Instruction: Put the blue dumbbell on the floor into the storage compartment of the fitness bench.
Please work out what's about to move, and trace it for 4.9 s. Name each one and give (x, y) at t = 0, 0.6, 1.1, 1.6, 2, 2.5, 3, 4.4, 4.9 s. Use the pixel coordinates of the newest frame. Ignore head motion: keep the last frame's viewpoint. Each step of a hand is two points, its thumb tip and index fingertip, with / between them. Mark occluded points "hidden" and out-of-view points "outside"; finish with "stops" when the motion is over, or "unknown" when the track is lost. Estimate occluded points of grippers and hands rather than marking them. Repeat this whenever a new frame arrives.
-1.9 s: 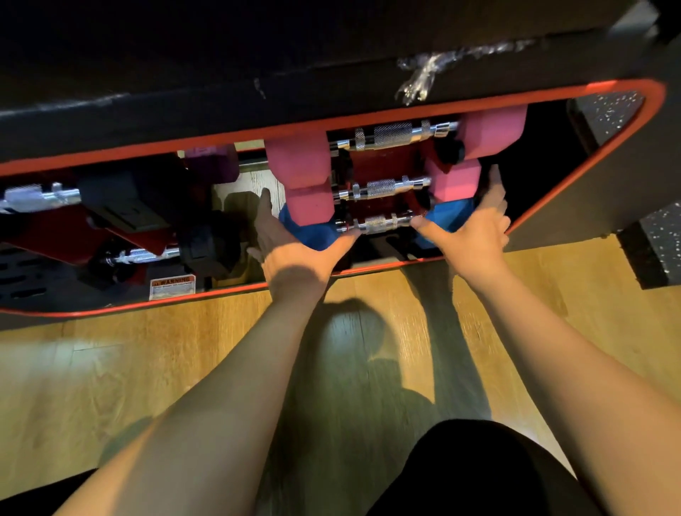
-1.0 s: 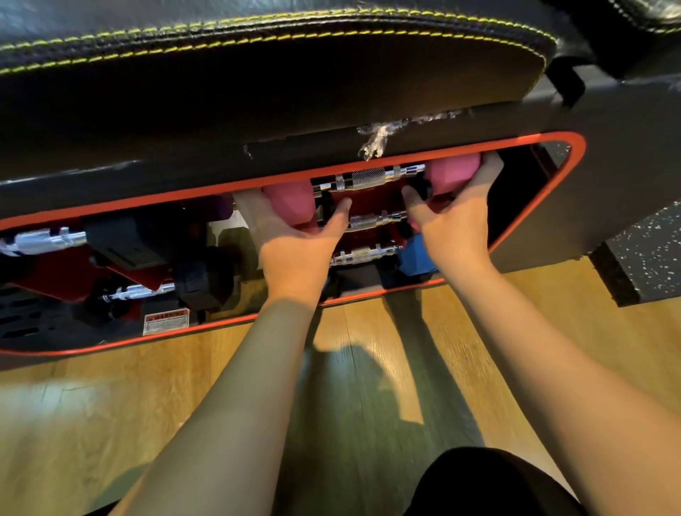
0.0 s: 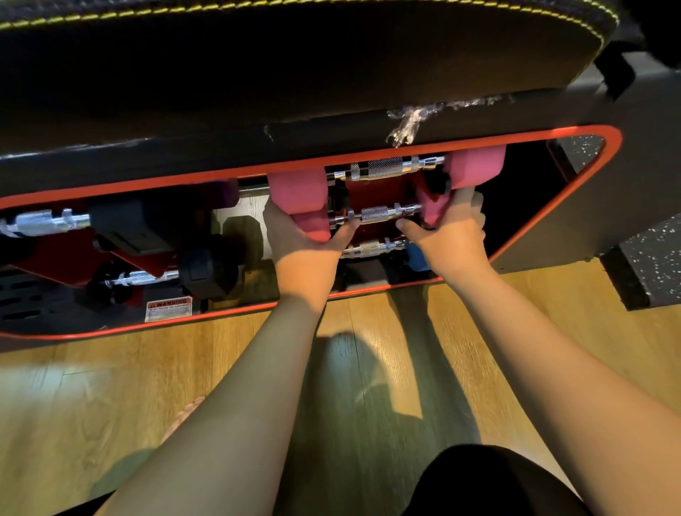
small pink hex dumbbell: (375, 214) (377, 214) (378, 212) (377, 213) (378, 212) (379, 213) (377, 213) (338, 217) (338, 217)
large black hex dumbbell: (35, 223) (35, 223) (35, 223) (35, 223) (35, 223) (35, 223) (35, 223) (33, 225) (50, 224)
left hand: (350, 225)/(331, 252) (353, 223)/(301, 234) (349, 226)/(296, 223) (353, 221)/(302, 229) (350, 223)/(299, 218) (353, 230)/(308, 229) (354, 225)/(305, 229) outside (35, 259)/outside
right hand: (397, 221)/(450, 192) (411, 220)/(451, 186) stops

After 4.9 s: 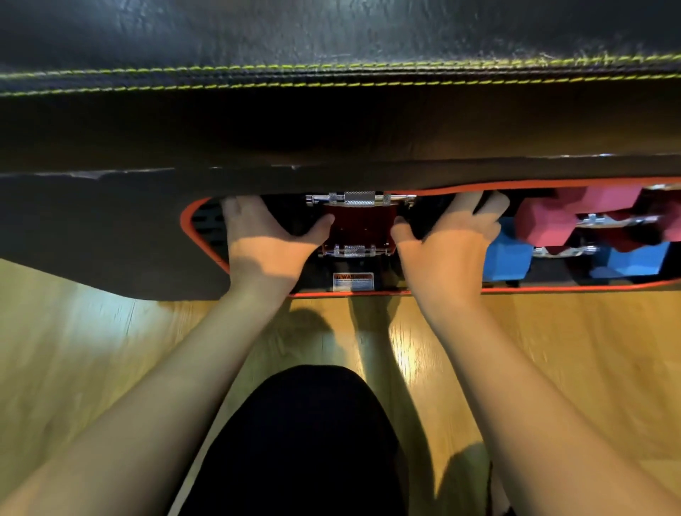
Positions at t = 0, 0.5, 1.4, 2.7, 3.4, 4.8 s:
left hand: (331, 227)/(257, 217) (334, 215)/(257, 212) (329, 218)/(257, 183) (336, 268)/(290, 230) (336, 262)/(300, 230) (340, 268)/(300, 235)
right hand: (397, 221)/(460, 185) (399, 217)/(465, 186) (399, 217)/(469, 180) (384, 266)/(424, 227) (383, 266)/(421, 235) (377, 261)/(417, 245)

